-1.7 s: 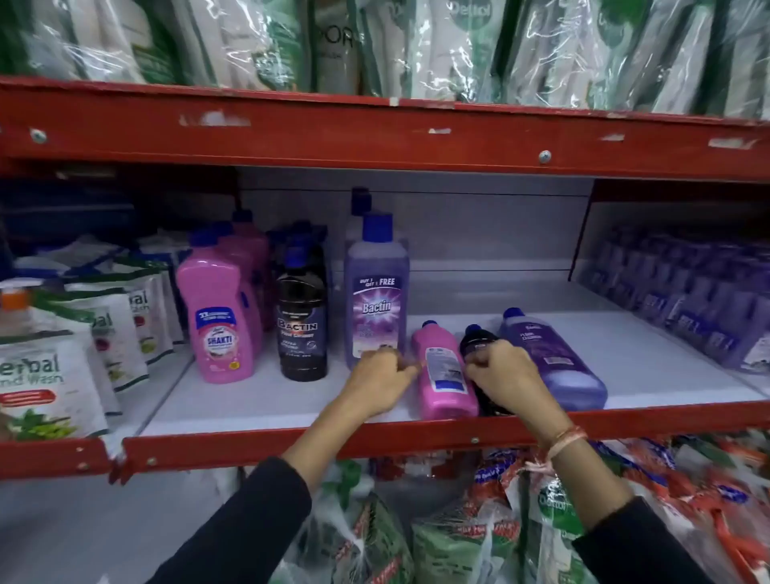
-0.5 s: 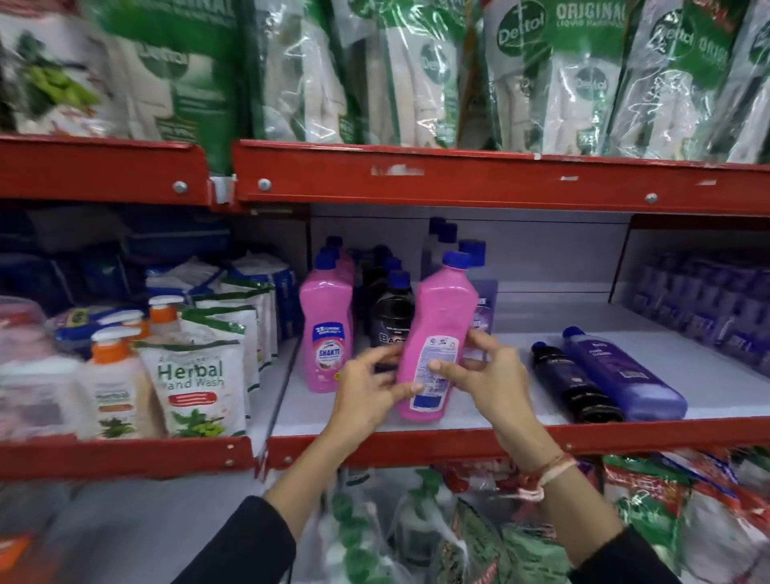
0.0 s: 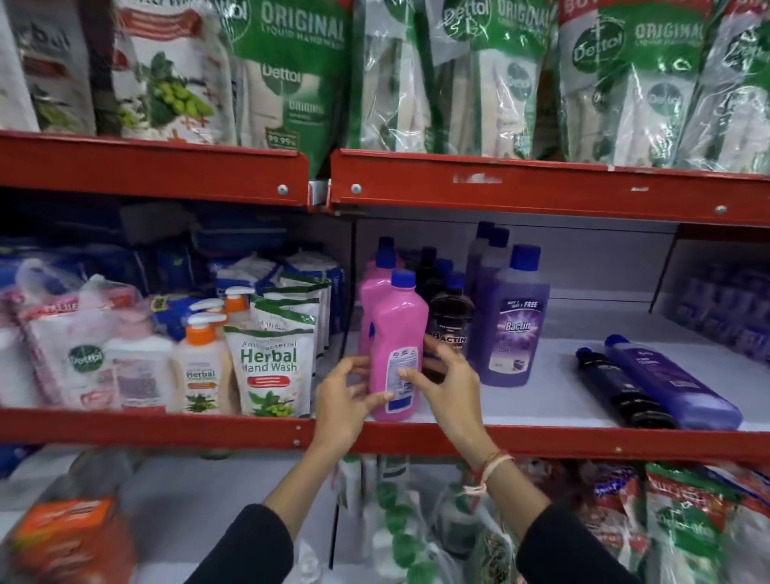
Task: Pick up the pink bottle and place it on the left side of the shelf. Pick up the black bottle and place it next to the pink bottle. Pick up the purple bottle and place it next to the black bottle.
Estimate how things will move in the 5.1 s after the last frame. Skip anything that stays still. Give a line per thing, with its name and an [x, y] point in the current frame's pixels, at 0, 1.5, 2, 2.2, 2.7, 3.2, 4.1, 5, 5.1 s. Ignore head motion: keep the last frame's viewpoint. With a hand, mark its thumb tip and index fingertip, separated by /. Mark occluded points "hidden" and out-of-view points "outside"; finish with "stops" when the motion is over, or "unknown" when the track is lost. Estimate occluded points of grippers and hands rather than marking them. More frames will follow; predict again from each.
black bottle with blue cap: [623, 390] [623, 390] [626, 388] [623, 385] [526, 349] [477, 353] [465, 350] stops
left hand: [396, 393]/[376, 366] [499, 361]/[488, 350] [639, 395]/[607, 402] [627, 404]/[606, 400] [507, 401]/[488, 353] [453, 370]/[460, 366] [456, 391]/[432, 337] [609, 374]/[616, 375] [630, 379]/[631, 386]
right hand: [400, 371]/[418, 337] [568, 367]/[563, 366] [623, 391]/[632, 389] [614, 391]/[628, 387] [517, 382]/[541, 343] [473, 382]/[488, 349] [469, 384]/[479, 342] [679, 371]/[679, 385] [675, 369]/[674, 380]

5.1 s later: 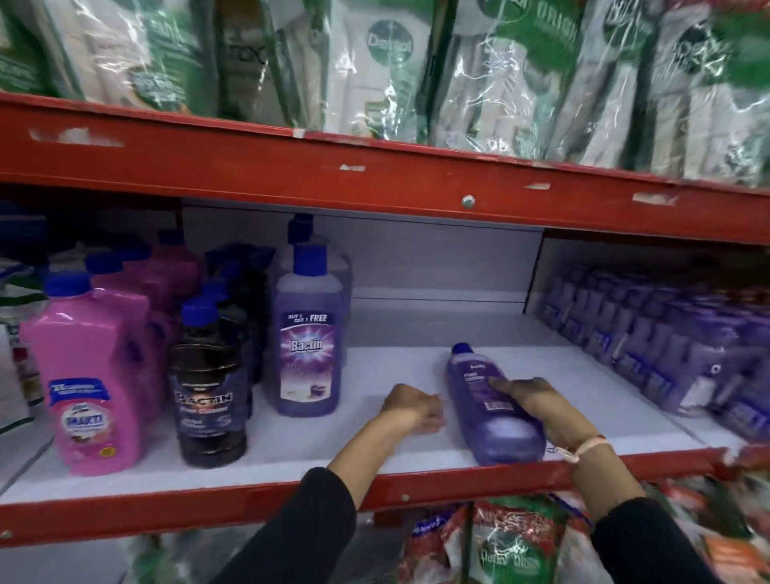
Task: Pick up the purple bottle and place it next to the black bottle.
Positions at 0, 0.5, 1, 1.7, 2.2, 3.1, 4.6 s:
pink bottle with blue cap: [83, 377] [83, 377] [83, 377] [83, 377] [83, 377] [73, 382] [21, 408]
black bottle with blue cap: [208, 387] [208, 387] [208, 387] [208, 387] [208, 387] [208, 387] [178, 404]
purple bottle with blue cap: [491, 406] [433, 360] [340, 371] [326, 374] [322, 361] [315, 364] [315, 364]
left hand: [445, 400]/[446, 409] [422, 401]/[404, 362] [328, 423]/[310, 371] [330, 436]/[288, 353] [304, 428]/[263, 355] [23, 413]/[28, 354] [154, 470]/[143, 371]
right hand: [494, 387]/[495, 399] [447, 379]/[463, 342] [355, 400]/[379, 361] [330, 418]/[336, 381] [330, 411]/[358, 369] [55, 438]/[98, 350] [200, 461]/[221, 364]

